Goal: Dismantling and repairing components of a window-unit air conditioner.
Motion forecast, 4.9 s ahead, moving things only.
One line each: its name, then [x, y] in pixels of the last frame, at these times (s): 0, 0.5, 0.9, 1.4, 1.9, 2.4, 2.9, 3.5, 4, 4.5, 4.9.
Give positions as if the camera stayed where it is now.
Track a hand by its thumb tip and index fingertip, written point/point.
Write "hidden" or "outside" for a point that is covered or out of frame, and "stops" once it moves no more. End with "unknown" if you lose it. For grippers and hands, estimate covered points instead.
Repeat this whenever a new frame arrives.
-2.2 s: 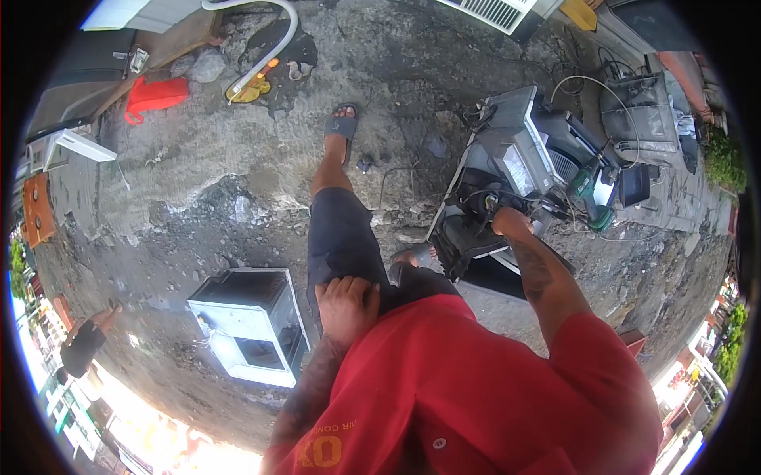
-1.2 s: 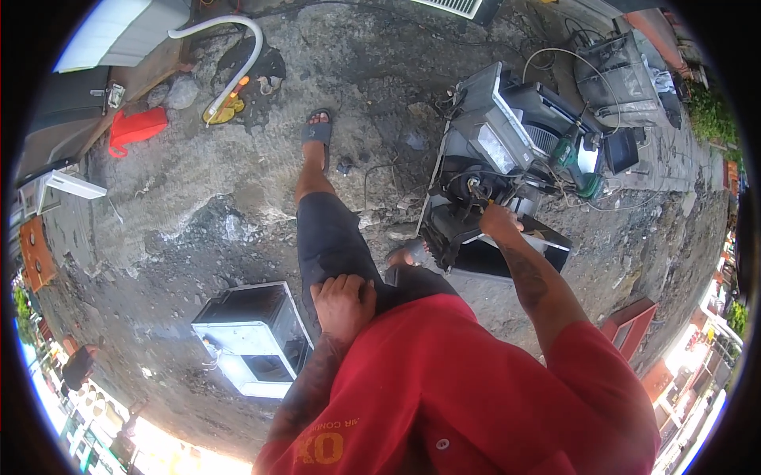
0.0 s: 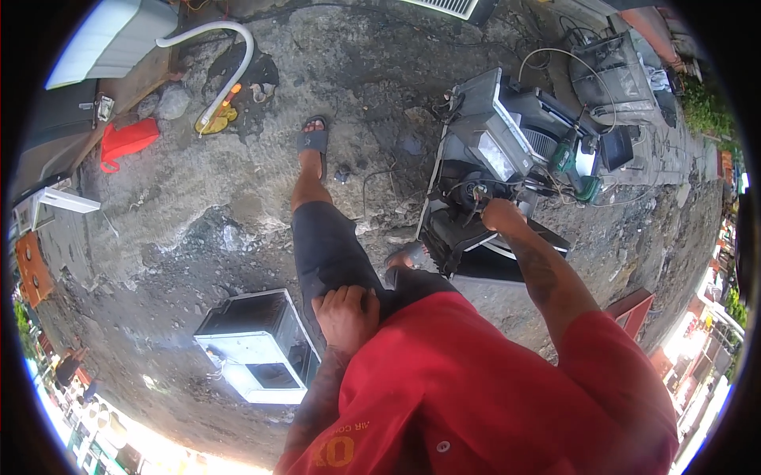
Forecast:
pliers with yellow and gray handles: [483, 202] [477, 246] [520, 266] stops
black compressor cable with terminal cover and connectors: [464, 194] [464, 194] [451, 193] [469, 163] [496, 210] [489, 223] [479, 230] [474, 224] [512, 229] [523, 228] [521, 231]
left hand: [373, 292]/[364, 297] [409, 263]/[396, 262] [438, 200]/[431, 195] [449, 176]/[447, 175] [485, 214]/[488, 208] [470, 235]/[479, 232] [463, 228]/[472, 225] [462, 214]/[463, 204] [511, 250]/[514, 240] [479, 224]/[476, 225] [490, 226]/[491, 230]
right hand: [493, 224]/[496, 219] [481, 270]/[487, 259] [500, 276]/[512, 280] [499, 274]/[511, 275] [504, 222]/[508, 220] [500, 227]/[502, 225] [496, 234]/[496, 236] [490, 226]/[495, 229] [529, 241]/[538, 229] [545, 236]/[545, 236] [543, 229]/[544, 232]

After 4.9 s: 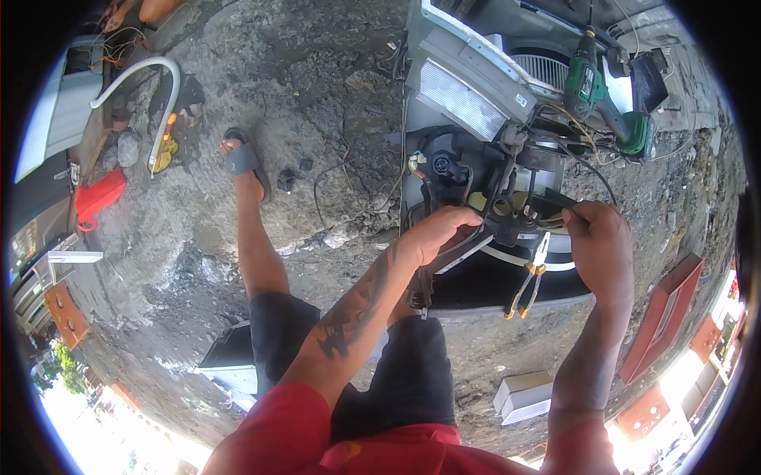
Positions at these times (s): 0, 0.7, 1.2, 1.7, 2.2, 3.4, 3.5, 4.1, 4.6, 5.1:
black compressor cable with terminal cover and connectors: [530, 220] [521, 235] [521, 225] [523, 220] [509, 222] [444, 181] [443, 171] [394, 186] [422, 176] [432, 164]
left hand: [480, 219]/[483, 225] [470, 219]/[477, 221] [487, 202]/[490, 212] [492, 208]/[489, 218] [476, 207]/[476, 218] [414, 174]/[405, 173] [424, 150]/[416, 147] [371, 206]/[366, 205] [416, 175]/[414, 171] [426, 142]/[432, 149]
right hand: [569, 212]/[573, 218] [550, 235]/[553, 237] [546, 233]/[546, 227] [555, 232]/[558, 233] [545, 233]/[549, 236] [510, 227]/[506, 210] [509, 219]/[502, 206] [512, 198]/[519, 191] [505, 205]/[521, 186] [503, 204]/[516, 191]

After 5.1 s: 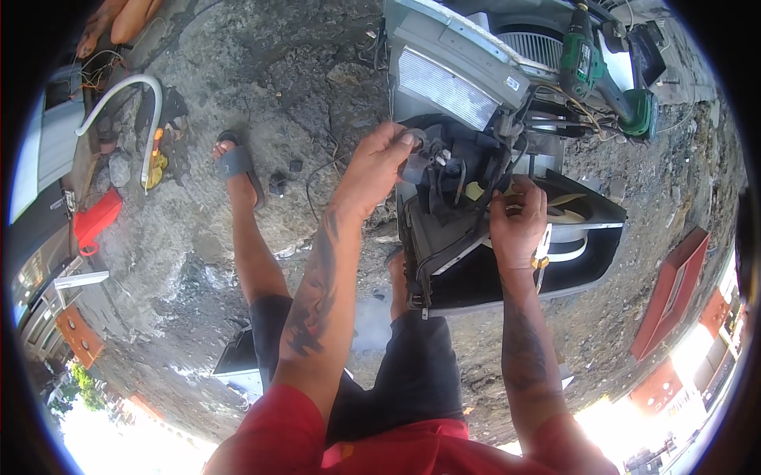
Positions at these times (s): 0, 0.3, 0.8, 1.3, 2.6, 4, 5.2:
black compressor cable with terminal cover and connectors: [422, 159] [422, 149] [424, 169] [434, 178] [496, 202] [492, 265] [439, 210]
left hand: [413, 138]/[420, 144] [408, 150]/[412, 153] [395, 170]/[394, 173] [398, 170]/[395, 170] [465, 209]/[460, 187] [472, 276]/[478, 214] [436, 218]/[420, 210]
right hand: [501, 196]/[514, 182] [494, 188]/[513, 172] [509, 153]/[517, 166] [542, 129]/[534, 135] [584, 180]/[586, 164] [585, 183]/[564, 174] [532, 188]/[508, 154]

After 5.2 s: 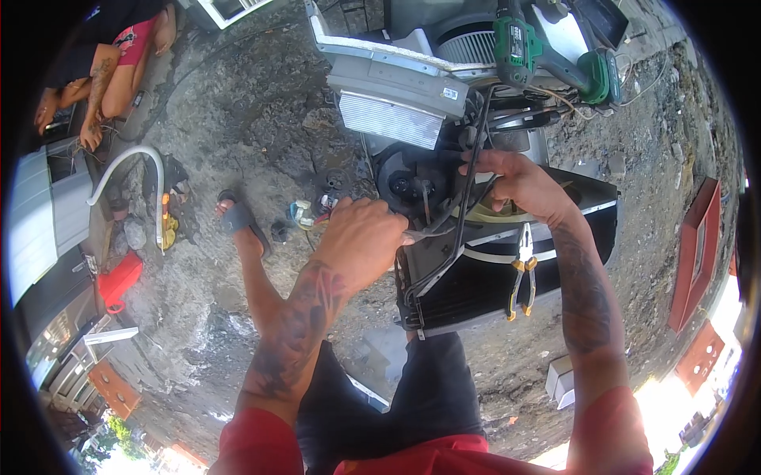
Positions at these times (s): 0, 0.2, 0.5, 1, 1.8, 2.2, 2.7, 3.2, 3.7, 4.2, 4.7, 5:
black compressor cable with terminal cover and connectors: [408, 234] [411, 236] [413, 236] [374, 224] [369, 223] [365, 216] [375, 220] [362, 215] [395, 214] [383, 233] [401, 199] [396, 195]
left hand: [406, 242]/[391, 237] [415, 246]/[402, 238] [410, 243]/[407, 235] [413, 249]/[411, 242] [405, 248]/[414, 240] [404, 242]/[412, 235] [411, 253]/[412, 247] [400, 255]/[409, 250] [409, 263]/[409, 257] [424, 274]/[425, 262] [399, 249]/[404, 236] [386, 205]/[363, 185]
right hand: [498, 191]/[469, 163] [494, 212]/[469, 171] [494, 195]/[482, 164] [491, 198]/[483, 187] [486, 152]/[494, 142] [465, 155]/[467, 152] [485, 150]/[473, 153] [495, 195]/[491, 187] [361, 456]/[316, 436] [396, 215]/[366, 215] [419, 185]/[412, 180] [418, 183]/[411, 179]

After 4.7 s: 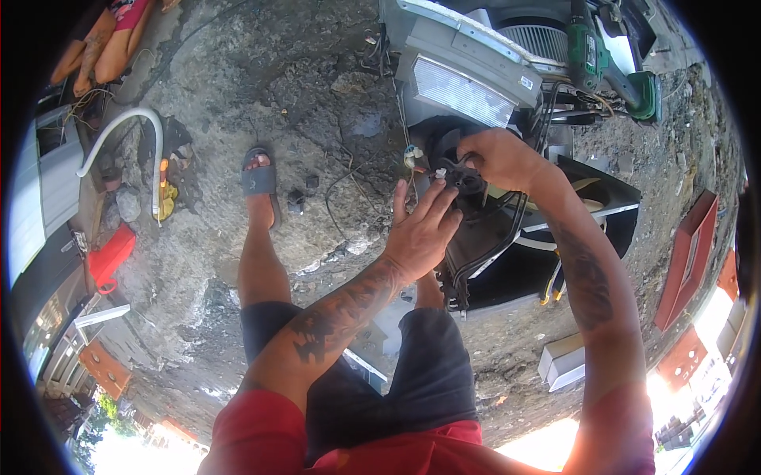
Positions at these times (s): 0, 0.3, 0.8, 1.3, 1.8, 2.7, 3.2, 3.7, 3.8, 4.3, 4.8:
black compressor cable with terminal cover and connectors: [452, 176] [447, 171] [447, 173] [452, 169] [448, 161] [440, 152] [447, 155] [458, 174] [463, 176] stops
left hand: [446, 227]/[453, 214] [436, 180]/[411, 156] [428, 171]/[422, 164] [419, 163]/[434, 169] [444, 155]/[444, 152] [424, 162]/[431, 166] [440, 172]/[443, 173] [453, 198]/[454, 197] [454, 201]/[455, 203] [465, 193]/[461, 198] [465, 193]/[460, 201]
right hand: [472, 164]/[464, 158] [472, 161]/[463, 156] [460, 172]/[475, 169] [468, 174]/[470, 171] [474, 176]/[467, 163] [467, 158]/[465, 141] [457, 162]/[468, 163] [485, 181]/[491, 173] [493, 185]/[498, 176] [477, 191]/[480, 177] [477, 187]/[479, 179]

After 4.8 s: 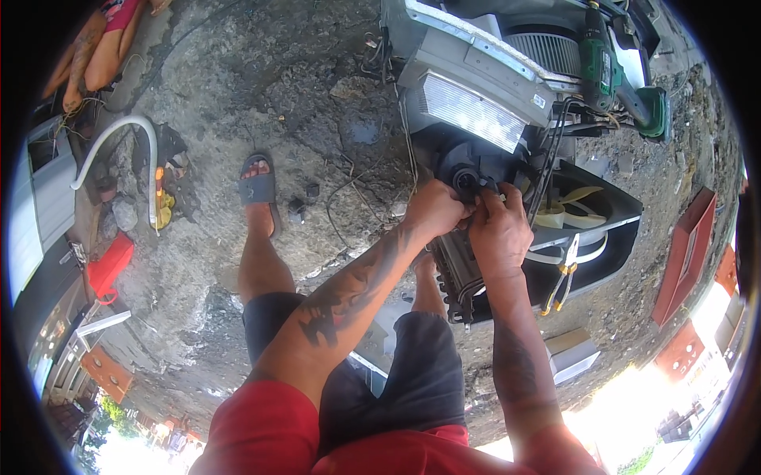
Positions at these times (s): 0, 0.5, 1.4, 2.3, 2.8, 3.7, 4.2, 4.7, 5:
black compressor cable with terminal cover and connectors: [470, 188] [474, 185] [466, 176] [452, 164] [441, 181] [428, 184] [426, 184] [413, 175] [443, 181]
left hand: [469, 206]/[463, 214] [475, 205]/[464, 216] [457, 190]/[460, 166] [459, 192]/[460, 166] [440, 201]/[438, 158] [438, 178]/[427, 181] [443, 183]/[427, 183] [440, 183]/[420, 176] [442, 184]/[438, 165]
right hand: [482, 202]/[484, 194] [485, 202]/[489, 194] [472, 195]/[477, 183] [530, 318]/[535, 306] [603, 243]/[609, 235] [570, 169]/[573, 161] [592, 167]/[592, 168] [588, 168]/[588, 174] [588, 170]/[588, 178]

